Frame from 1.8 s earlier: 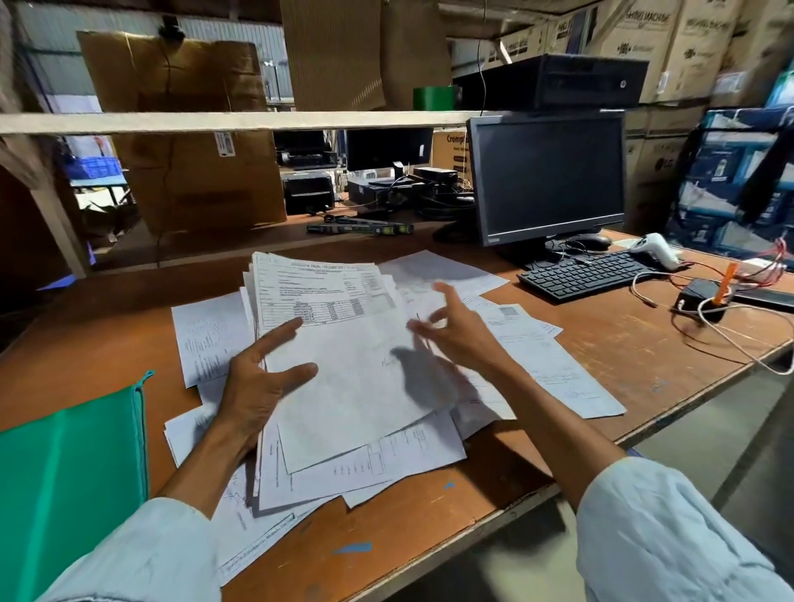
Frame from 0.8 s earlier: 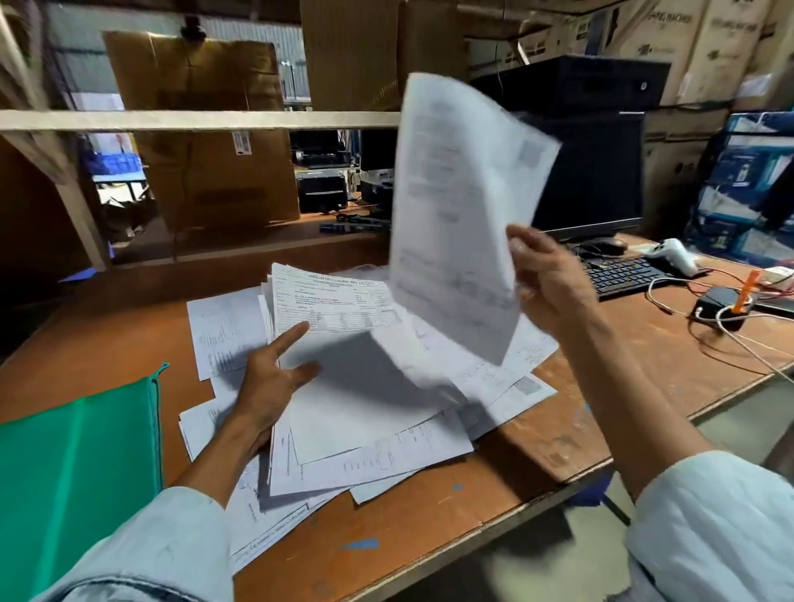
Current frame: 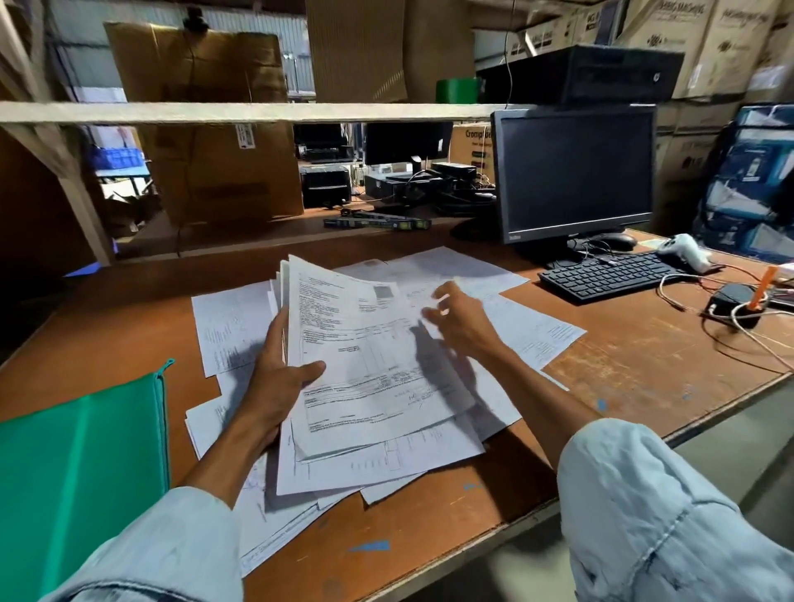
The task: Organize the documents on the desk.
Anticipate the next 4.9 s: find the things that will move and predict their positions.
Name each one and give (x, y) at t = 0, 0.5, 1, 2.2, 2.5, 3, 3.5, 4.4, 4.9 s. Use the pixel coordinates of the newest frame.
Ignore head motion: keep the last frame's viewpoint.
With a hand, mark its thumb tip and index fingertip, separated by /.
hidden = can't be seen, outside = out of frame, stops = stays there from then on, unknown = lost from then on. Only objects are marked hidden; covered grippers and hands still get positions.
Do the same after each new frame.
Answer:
stack of printed papers: (370, 379) (370, 374) (371, 373) (369, 391) (369, 384) (366, 375) (369, 369) (372, 379) (373, 396)
sheet with sideways tables: (527, 338) (487, 345) (501, 322) (367, 341) (366, 348) (363, 345) (363, 344) (372, 349) hidden
invoice sheet with QR code: hidden hidden hidden (504, 348) (504, 348) (477, 341) (483, 320) (477, 256) (373, 366)
left hand: (326, 362)/(301, 305) (329, 364)/(301, 300) (330, 365)/(304, 300) (313, 333)/(323, 324) (321, 354)/(315, 325) (317, 354)/(304, 321) (317, 350)/(308, 319) (328, 347)/(321, 315) (324, 363)/(327, 331)
right hand: (424, 308)/(434, 299) (503, 333)/(527, 302) (506, 320)/(510, 296) (413, 348)/(416, 317) (419, 342)/(426, 313) (475, 352)/(506, 332) (515, 317)/(507, 295) (504, 271)/(499, 246) (420, 329)/(438, 307)

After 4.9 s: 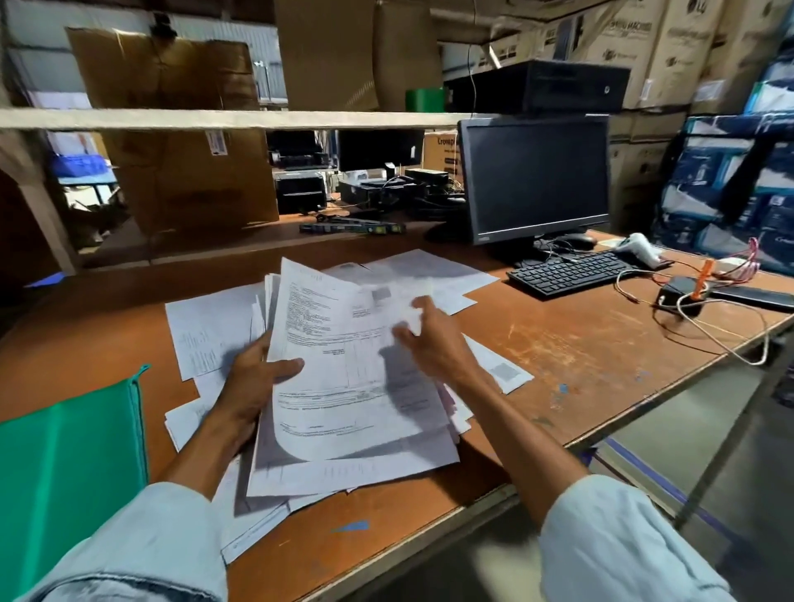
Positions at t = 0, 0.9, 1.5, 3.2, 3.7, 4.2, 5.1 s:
stack of printed papers: (351, 391) (352, 377) (350, 375) hidden hidden (302, 378) (323, 389)
invoice sheet with QR code: (494, 370) (463, 344) (495, 306) hidden hidden (307, 346) (322, 374)
invoice sheet with QR code: hidden hidden hidden (347, 321) (347, 321) (347, 321) (475, 313)
printed form with stamp: hidden hidden hidden hidden (374, 448) (462, 447) (469, 440)
right hand: (395, 325)/(411, 304) (499, 319)/(496, 293) (554, 270)/(543, 252) unknown

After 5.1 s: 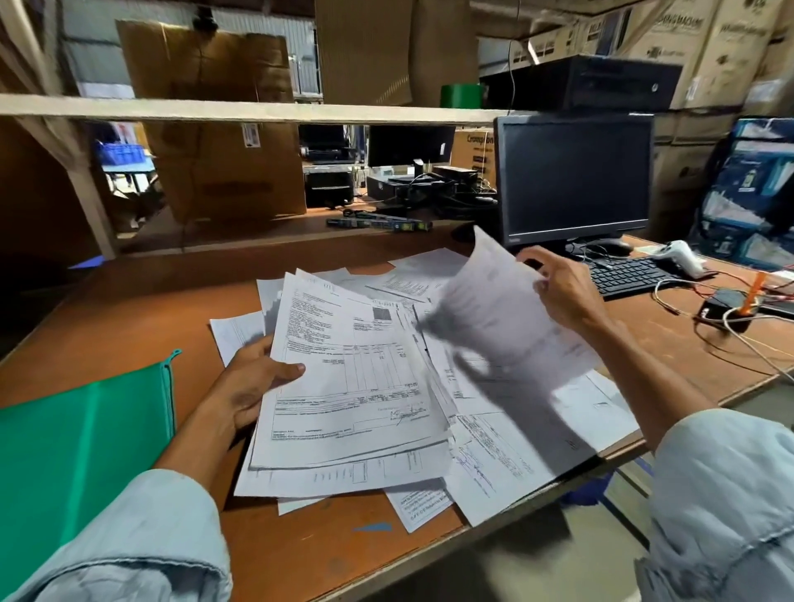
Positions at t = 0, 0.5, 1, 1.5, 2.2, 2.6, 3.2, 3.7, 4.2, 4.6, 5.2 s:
stack of printed papers: (347, 385) (349, 398) (354, 388) (355, 386) (345, 399) (343, 405) (345, 395) (348, 386) (351, 377) (351, 376) (356, 387)
invoice sheet with QR code: (347, 370) (349, 386) hidden hidden hidden hidden hidden hidden hidden hidden hidden
invoice sheet with QR code: (502, 317) (411, 255) (357, 368) (357, 367) (323, 374) (324, 399) hidden hidden hidden hidden hidden
invoice sheet with QR code: hidden (469, 354) (469, 354) (487, 352) (414, 341) (393, 355) (346, 371) (355, 371) (363, 366) (362, 365) (362, 375)
invoice sheet with QR code: (591, 394) (591, 394) (591, 394) (591, 394) (591, 394) (591, 394) (591, 394) (591, 394) (579, 408) (589, 404) (589, 297)
left hand: (306, 373)/(309, 342) (298, 365)/(315, 337) (303, 371)/(309, 342) (305, 370)/(302, 325) (302, 367)/(293, 306) (302, 368)/(314, 332) (315, 368)/(308, 318) (316, 365)/(312, 317) (321, 363)/(314, 311) (321, 362)/(314, 310) (322, 364)/(321, 324)
right hand: (550, 283)/(521, 259) (455, 291)/(448, 273) (452, 315)/(478, 303) (543, 338)/(529, 324) (478, 334)/(479, 325) (415, 326)/(426, 343) (371, 380)/(366, 350) (497, 350)/(520, 348) (563, 394)/(566, 341) (584, 321)/(578, 314) (609, 255)/(584, 231)

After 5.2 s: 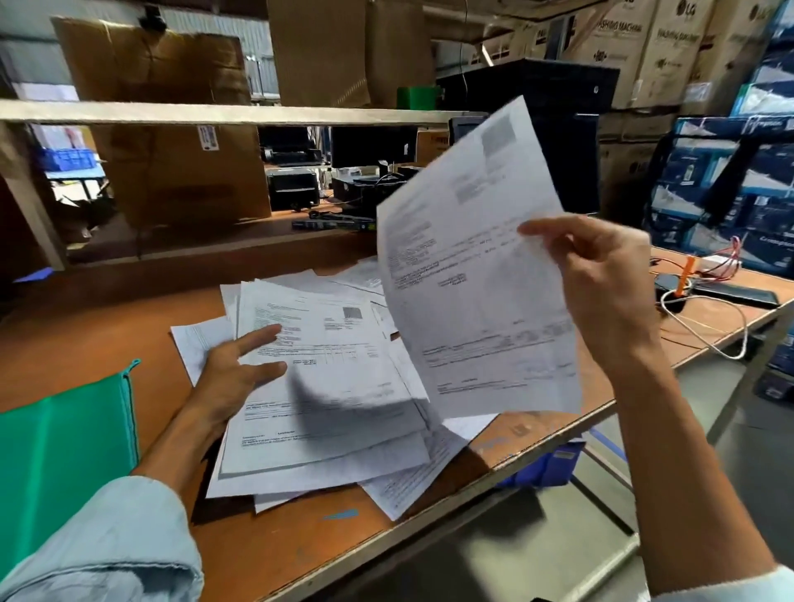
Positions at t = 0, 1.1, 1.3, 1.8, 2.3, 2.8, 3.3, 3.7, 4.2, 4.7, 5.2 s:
invoice sheet with QR code: (478, 273) (325, 367) (327, 368) (323, 362) (319, 375) (263, 367) hidden hidden hidden hidden hidden
printed form with stamp: (428, 453) (428, 453) (445, 396) (447, 353) (455, 296) (353, 326) (337, 364) (335, 362) (323, 352) (322, 366) (321, 356)
invoice sheet with QR code: hidden hidden hidden hidden hidden hidden (407, 279) (408, 278) (414, 304) (420, 323) (416, 331)
left hand: (287, 364)/(284, 325) (282, 366)/(281, 340) (284, 367)/(282, 339) (279, 361)/(250, 303) (272, 369)/(282, 332) (261, 359)/(277, 329) (279, 363)/(278, 334) (276, 358)/(274, 327) (266, 351)/(260, 319) (265, 362)/(263, 333) (271, 353)/(253, 299)
right hand: (546, 244)/(522, 223) (442, 366)/(475, 366) (471, 389)/(506, 372) (462, 382)/(454, 376) (544, 270)/(562, 222) (395, 314)/(390, 262) (373, 327)/(380, 296) (409, 290)/(419, 278) (408, 335)/(419, 326) (455, 314)/(468, 310) (450, 321)/(464, 307)

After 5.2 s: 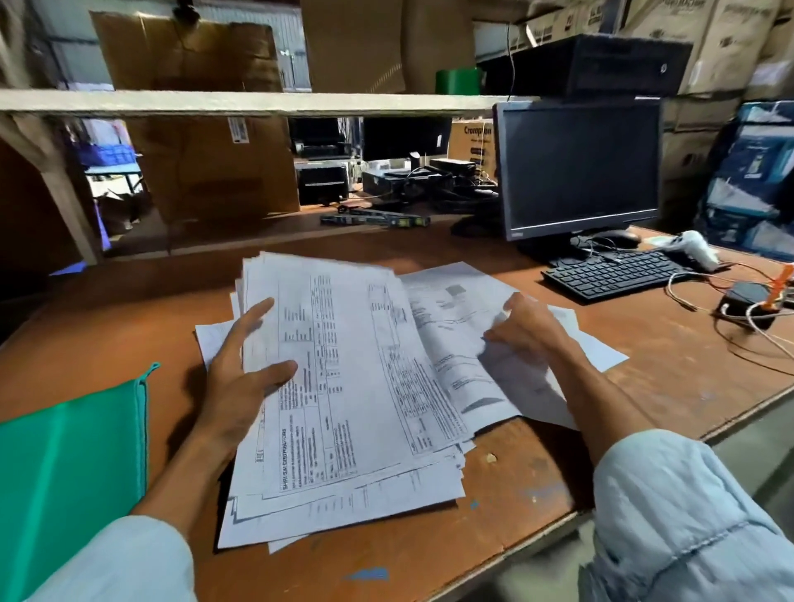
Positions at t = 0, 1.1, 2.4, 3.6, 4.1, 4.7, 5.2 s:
invoice sheet with QR code: (453, 341) (434, 274) (339, 369) (350, 380) (350, 379) (354, 377) (348, 375)
off-white invoice sheet: (540, 372) (540, 372) (540, 372) (510, 349) (509, 345) (502, 346) (431, 215)
left hand: (295, 366)/(277, 306) (286, 366)/(288, 326) (245, 321)/(293, 315) (287, 364)/(290, 338) (288, 363)/(291, 341) (289, 360)/(291, 335) (287, 359)/(293, 332)
right hand: (491, 332)/(507, 316) (476, 282)/(466, 257) (401, 346)/(383, 331) (487, 312)/(501, 290) (538, 316)/(517, 278) (560, 332)/(530, 315) (485, 238)/(485, 204)

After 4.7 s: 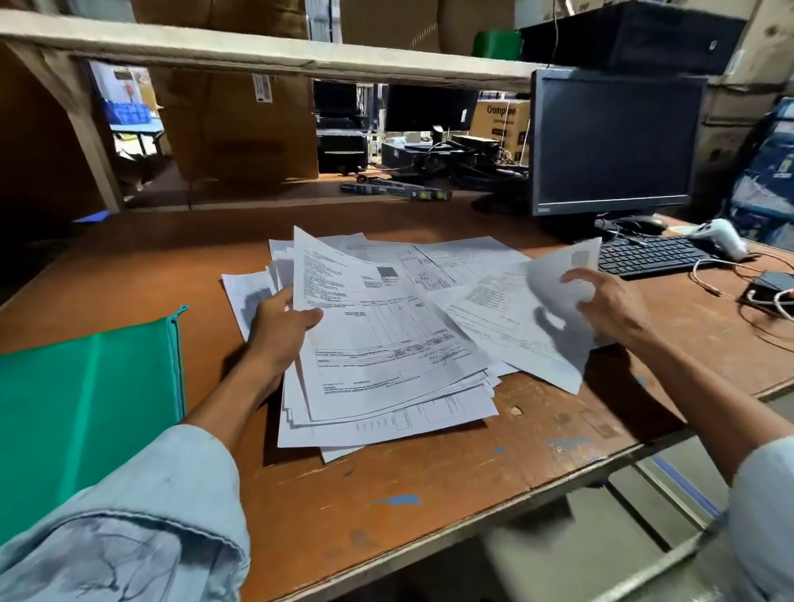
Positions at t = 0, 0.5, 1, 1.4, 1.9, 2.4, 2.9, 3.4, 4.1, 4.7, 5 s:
off-white invoice sheet: (527, 313) (483, 158) (387, 333) (386, 334) (392, 332) (389, 331) (386, 329) (385, 322) hidden hidden hidden
sheet with round stamp and QR code: (514, 328) (514, 328) (514, 328) (519, 321) (547, 313) (551, 283) (548, 282) (465, 280) (400, 310) (404, 317) (397, 317)
faintly printed white sheet: (471, 261) (471, 261) (471, 261) (471, 261) (471, 261) (471, 261) (471, 261) (471, 261) (492, 272) (507, 272) (491, 270)
left hand: (318, 309)/(320, 286) (316, 308)/(322, 284) (329, 299)/(331, 290) (318, 296)/(325, 284) (334, 319)/(330, 287) (325, 309)/(326, 286) (325, 312)/(325, 287) (336, 294)/(330, 273) (335, 311)/(306, 248) (333, 315)/(330, 260) (335, 316)/(335, 262)
right hand: (585, 304)/(556, 286) (532, 190)/(534, 157) (419, 318)/(409, 298) (547, 301)/(589, 297) (605, 279)/(589, 268) (595, 268)/(586, 244) (583, 302)/(564, 288) (476, 287)/(472, 269) (530, 269)/(551, 260) (562, 300)/(557, 298) (557, 297)/(545, 283)

